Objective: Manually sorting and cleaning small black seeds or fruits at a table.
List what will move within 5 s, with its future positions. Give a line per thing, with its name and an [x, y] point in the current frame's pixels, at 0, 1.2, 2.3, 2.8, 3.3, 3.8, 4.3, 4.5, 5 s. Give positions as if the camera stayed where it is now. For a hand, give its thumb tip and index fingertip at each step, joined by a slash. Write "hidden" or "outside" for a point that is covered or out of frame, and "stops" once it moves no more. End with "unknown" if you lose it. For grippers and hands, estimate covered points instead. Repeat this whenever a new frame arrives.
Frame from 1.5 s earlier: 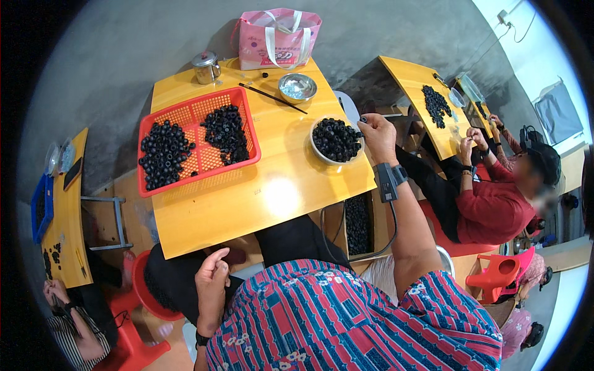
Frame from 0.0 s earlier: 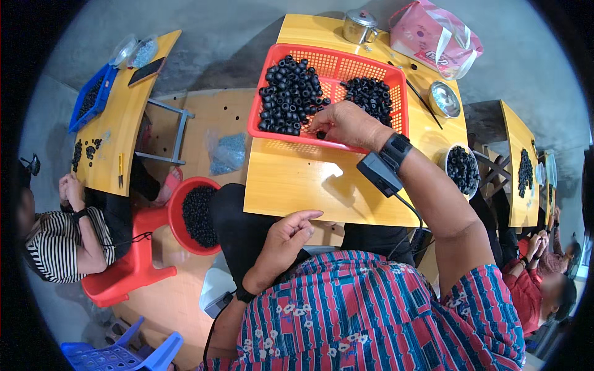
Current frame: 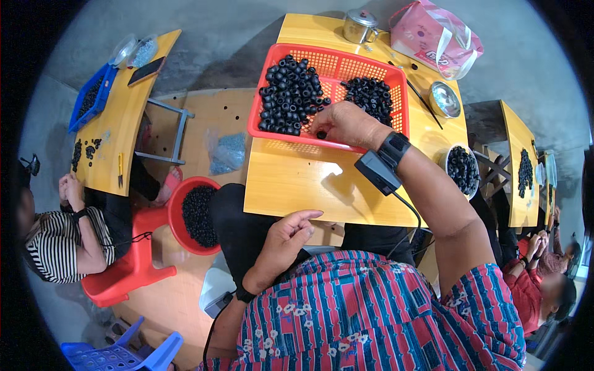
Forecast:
black plastic cap: [321, 134] [349, 240] [336, 226] [333, 227] [333, 223] [332, 222] [329, 223] [330, 221] [333, 227]
small clear disc: hidden hidden hidden hidden [355, 189] [338, 212] [335, 218] hidden hidden
left hand: [310, 230]/[319, 215] [333, 230]/[339, 226] [327, 222]/[333, 215] [325, 222]/[331, 216] [327, 218]/[333, 215] [328, 218]/[331, 214] [326, 217]/[329, 213] [325, 215]/[330, 211] [329, 226]/[333, 219]
right hand: [326, 135]/[315, 129] [343, 240]/[334, 226] [380, 180]/[380, 175] [379, 177]/[377, 174] [365, 193]/[363, 189] [345, 214]/[341, 211] [340, 220]/[334, 212] [340, 218]/[335, 204] [342, 221]/[334, 213]

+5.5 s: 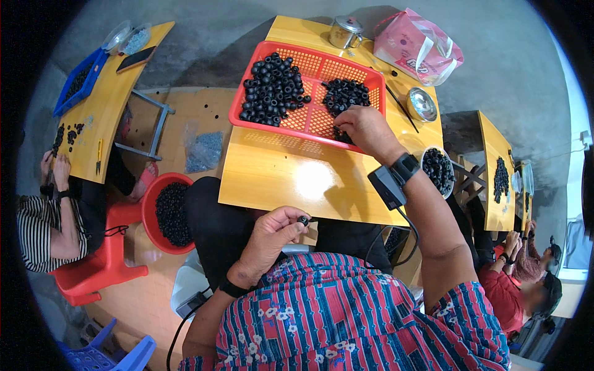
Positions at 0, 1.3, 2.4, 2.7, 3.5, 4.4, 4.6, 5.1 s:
small black ring: hidden [341, 175] [315, 221] stops
right hand: [344, 124]/[340, 123] [347, 178]/[340, 169] [321, 218]/[313, 211] [321, 221]/[312, 214] [318, 223]/[311, 217] [313, 226]/[308, 223] [315, 223]/[307, 220] [317, 222]/[310, 216]

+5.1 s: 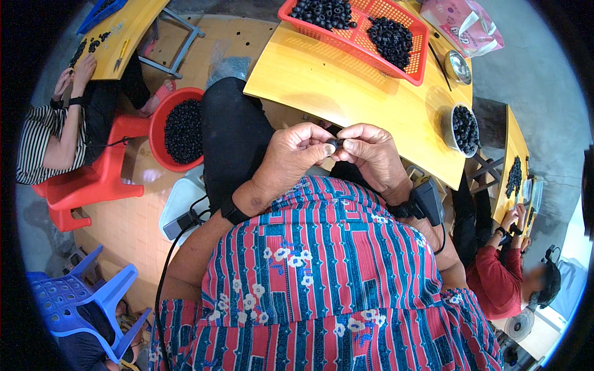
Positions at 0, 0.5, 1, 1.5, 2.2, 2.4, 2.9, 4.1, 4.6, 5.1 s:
left hand: [332, 147]/[332, 143] [330, 145]/[333, 140] [330, 143]/[333, 139] [329, 143]/[331, 141] [327, 143]/[327, 138] [328, 142]/[328, 138] [328, 143]/[331, 139] [323, 140]/[332, 134] [332, 146]/[336, 132] [334, 144]/[337, 133]
right hand: [347, 141]/[339, 134] [344, 141]/[338, 134] [342, 139]/[338, 136] [342, 142]/[336, 136] [339, 138]/[333, 131] [340, 138]/[333, 131] [342, 136]/[334, 129] [347, 134]/[331, 141] [330, 146]/[319, 148] [331, 146]/[322, 148]

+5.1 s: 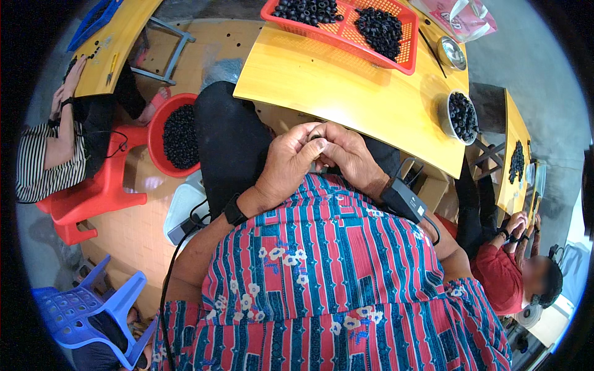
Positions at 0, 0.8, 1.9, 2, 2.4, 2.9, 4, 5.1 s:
right hand: [321, 143]/[312, 145] [321, 144]/[316, 141] [322, 152]/[316, 143] [322, 152]/[316, 144] [328, 140]/[313, 141] [337, 132]/[324, 144] [329, 138]/[313, 143] [337, 135]/[320, 142]

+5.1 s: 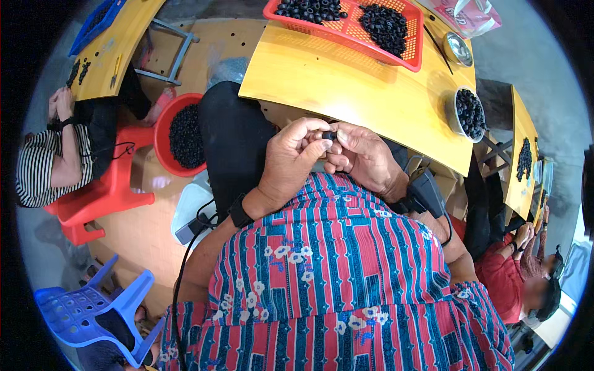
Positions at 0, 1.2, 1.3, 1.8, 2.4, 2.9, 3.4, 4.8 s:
right hand: [344, 129]/[327, 136] [335, 128]/[328, 125] [336, 127]/[329, 124] [334, 131]/[329, 130] [337, 127]/[329, 125] [334, 129]/[326, 125] [334, 128]/[328, 124] [339, 128]/[325, 142]

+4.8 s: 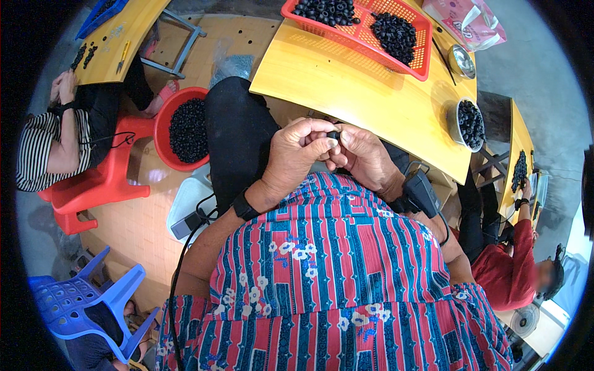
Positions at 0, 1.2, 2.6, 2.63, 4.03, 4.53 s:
black plastic cap: [333, 136] [333, 138] [466, 124] [466, 125] hidden hidden
left hand: [330, 141]/[334, 129] [333, 142]/[336, 125] [322, 153]/[328, 135] [322, 152]/[329, 135] [321, 145]/[328, 129] [323, 142]/[330, 127]
right hand: [347, 133]/[332, 145] [335, 141]/[327, 138] [464, 127]/[469, 124] [464, 127]/[469, 124] [363, 32]/[362, 23] [369, 34]/[369, 28]

